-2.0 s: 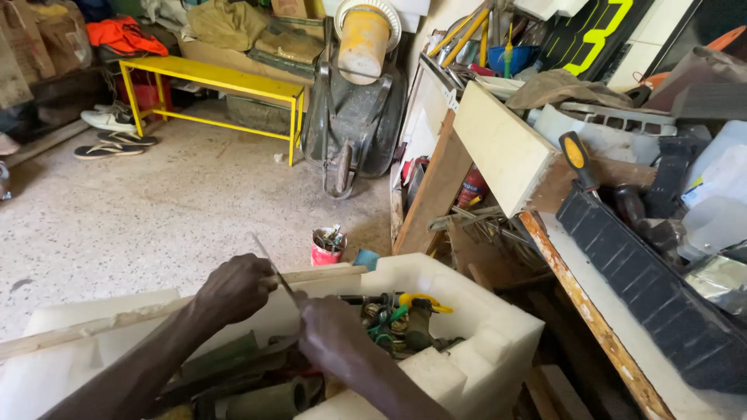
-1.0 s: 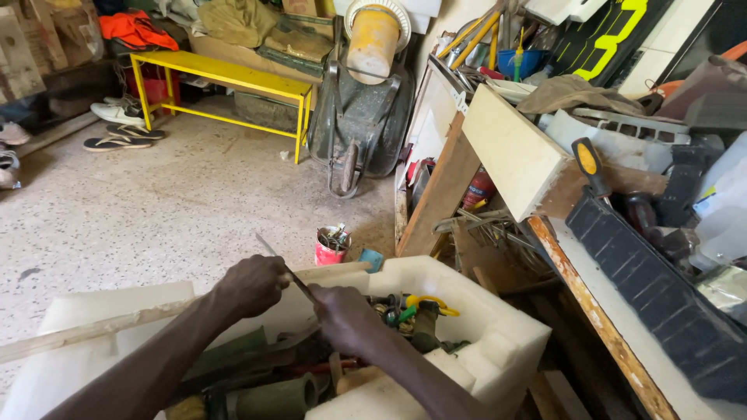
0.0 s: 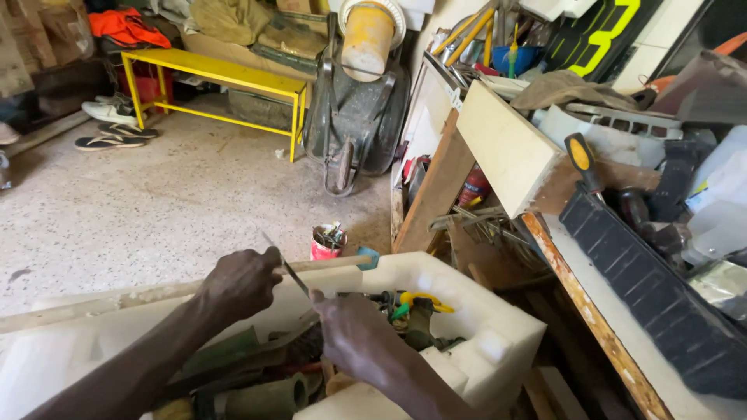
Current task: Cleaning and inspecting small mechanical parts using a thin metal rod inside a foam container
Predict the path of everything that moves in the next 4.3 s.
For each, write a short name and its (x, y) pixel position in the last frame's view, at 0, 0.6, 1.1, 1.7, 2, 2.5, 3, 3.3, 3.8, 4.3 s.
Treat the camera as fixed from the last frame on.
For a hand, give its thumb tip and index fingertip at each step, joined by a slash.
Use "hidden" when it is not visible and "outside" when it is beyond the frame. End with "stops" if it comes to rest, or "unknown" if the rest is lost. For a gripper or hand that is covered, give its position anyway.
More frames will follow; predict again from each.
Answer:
thin metal hacksaw blade: (289, 271) (281, 271) (283, 273) (284, 273) (280, 270) (276, 266) (274, 267) (284, 272) (327, 305) (335, 323)
long pale plastic pipe: (169, 293) (165, 292) (161, 292) (170, 291) (167, 291) (165, 297) (165, 308) (159, 310) (153, 273) (169, 268)
left hand: (275, 278)/(273, 268) (266, 277)/(263, 270) (265, 285)/(260, 270) (270, 284)/(263, 277) (271, 282)/(264, 274) (273, 282)/(267, 275) (272, 284)/(270, 277) (279, 284)/(273, 278) (249, 236)/(251, 235) (283, 243)/(289, 225)
right hand: (343, 321)/(315, 288) (323, 323)/(303, 291) (330, 332)/(309, 293) (320, 325)/(305, 292) (318, 327)/(303, 294) (294, 312)/(295, 313) (302, 318)/(288, 294) (330, 328)/(310, 301) (383, 345)/(361, 315) (400, 344)/(407, 354)

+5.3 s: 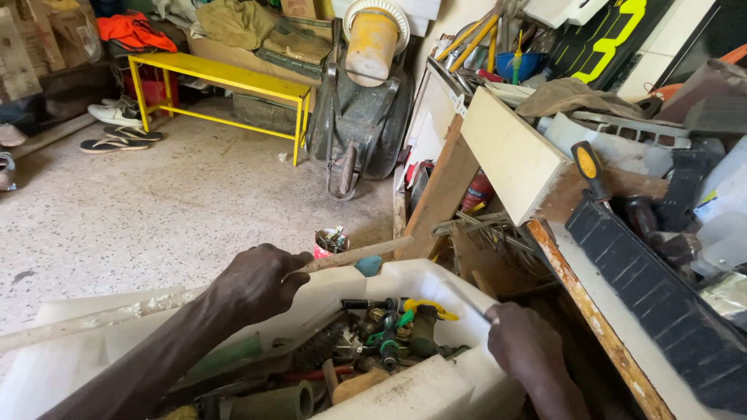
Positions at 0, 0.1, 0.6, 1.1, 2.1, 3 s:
thin metal hacksaw blade: (465, 300) (462, 260) (383, 213) (330, 220) (397, 174) (332, 161)
long pale plastic pipe: (177, 300) (181, 300) (176, 298) (157, 289) (175, 287) (167, 279)
left hand: (302, 276)/(309, 259) (303, 279)/(310, 262) (301, 276)/(314, 257) (299, 245)/(309, 220) (300, 269)/(310, 257) (279, 257)/(286, 247)
right hand: (500, 326)/(481, 326) (486, 302)/(482, 294) (377, 237)/(375, 238) (331, 249)/(319, 275) (403, 225)/(409, 234) (393, 222)/(393, 224)

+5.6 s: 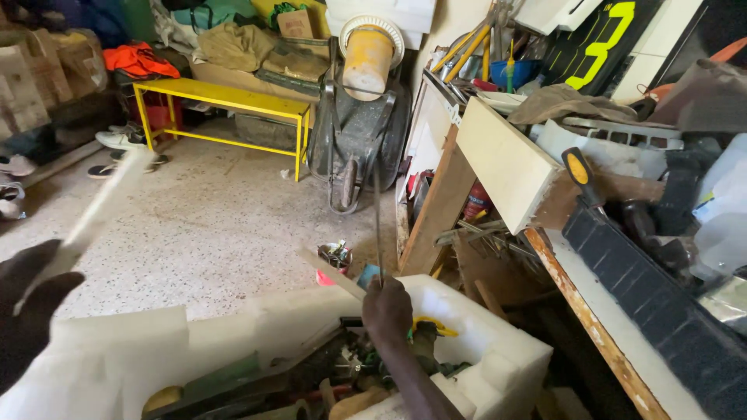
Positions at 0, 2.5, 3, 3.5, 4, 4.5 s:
thin metal hacksaw blade: (378, 228) hidden hidden (409, 324) (287, 256) (276, 256)
short pale plastic pipe piece: (335, 275) hidden hidden (397, 357) (299, 278) (289, 273)
left hand: (72, 274)/(58, 249) (287, 343)/(283, 313) (286, 343)/(284, 311) (302, 314)/(302, 306) (277, 342)/(250, 305) (268, 351)/(260, 303)

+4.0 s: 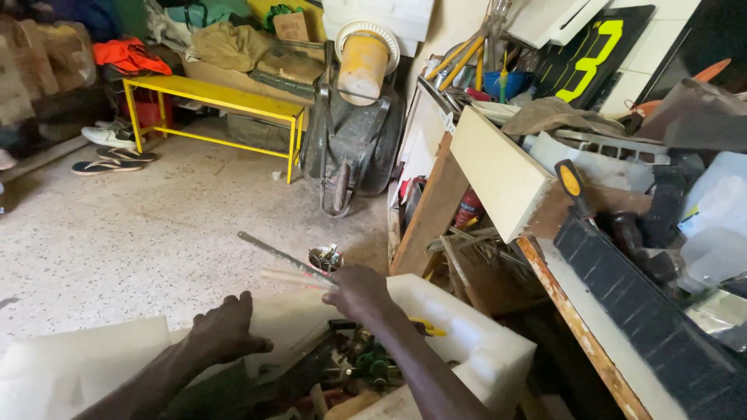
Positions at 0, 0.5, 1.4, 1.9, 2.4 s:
thin metal hacksaw blade: (287, 258) (276, 257) (284, 240) (247, 255) (293, 229)
short pale plastic pipe piece: (299, 280) (289, 275) (284, 265) (240, 264) (257, 303)
white foam container of parts: (289, 372) (301, 367) (312, 377) stops
left hand: (275, 344)/(248, 307) (266, 353)/(257, 305) (280, 287)/(273, 274) (251, 271)/(252, 286) (266, 293)/(265, 307)
right hand: (323, 297)/(338, 291) (301, 298)/(327, 299) (289, 298)/(305, 304) (253, 296)/(255, 318) (295, 273)/(287, 300)

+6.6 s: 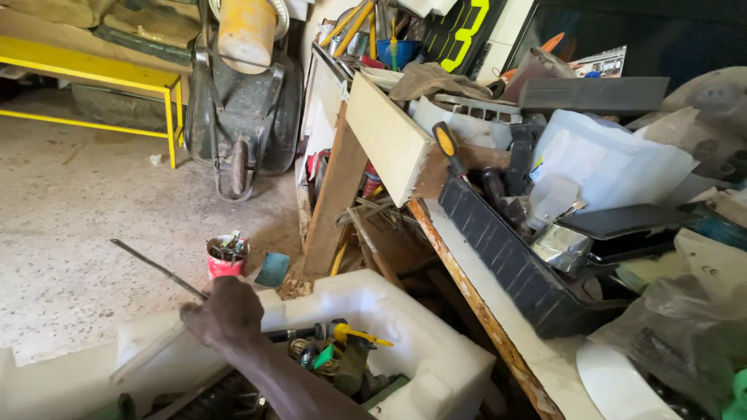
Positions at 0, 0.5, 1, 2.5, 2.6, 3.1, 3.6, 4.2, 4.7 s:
thin metal hacksaw blade: (161, 270) (175, 267) (164, 272) (147, 290) (146, 289) (135, 298) (133, 309) (134, 305) (129, 317)
short pale plastic pipe piece: (158, 346) (166, 343) (158, 348) (159, 325) (162, 323) (151, 326) (153, 328) (155, 328) (161, 327)
right hand: (178, 306)/(206, 303) (188, 301)/(222, 297) (180, 309)/(211, 307) (191, 326)/(187, 322) (191, 325)/(187, 328) (196, 338)/(181, 330) (190, 349)/(167, 337) (186, 350)/(176, 346) (187, 369)/(181, 377)

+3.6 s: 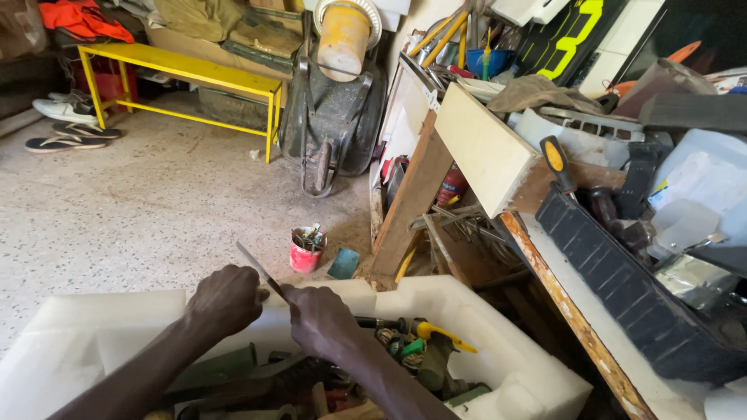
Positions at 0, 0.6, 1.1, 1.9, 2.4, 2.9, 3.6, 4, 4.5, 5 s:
thin metal hacksaw blade: (263, 272) (260, 269) (260, 277) (267, 281) (270, 285) (268, 291) (266, 286) (272, 293) (269, 290) (268, 283)
right hand: (301, 311)/(283, 299) (293, 313)/(285, 309) (298, 327)/(292, 333) (299, 329)/(291, 324) (306, 329)/(284, 302) (305, 339)/(282, 315) (301, 332)/(281, 330) (313, 348)/(289, 310) (292, 336)/(284, 321) (295, 337)/(282, 317)

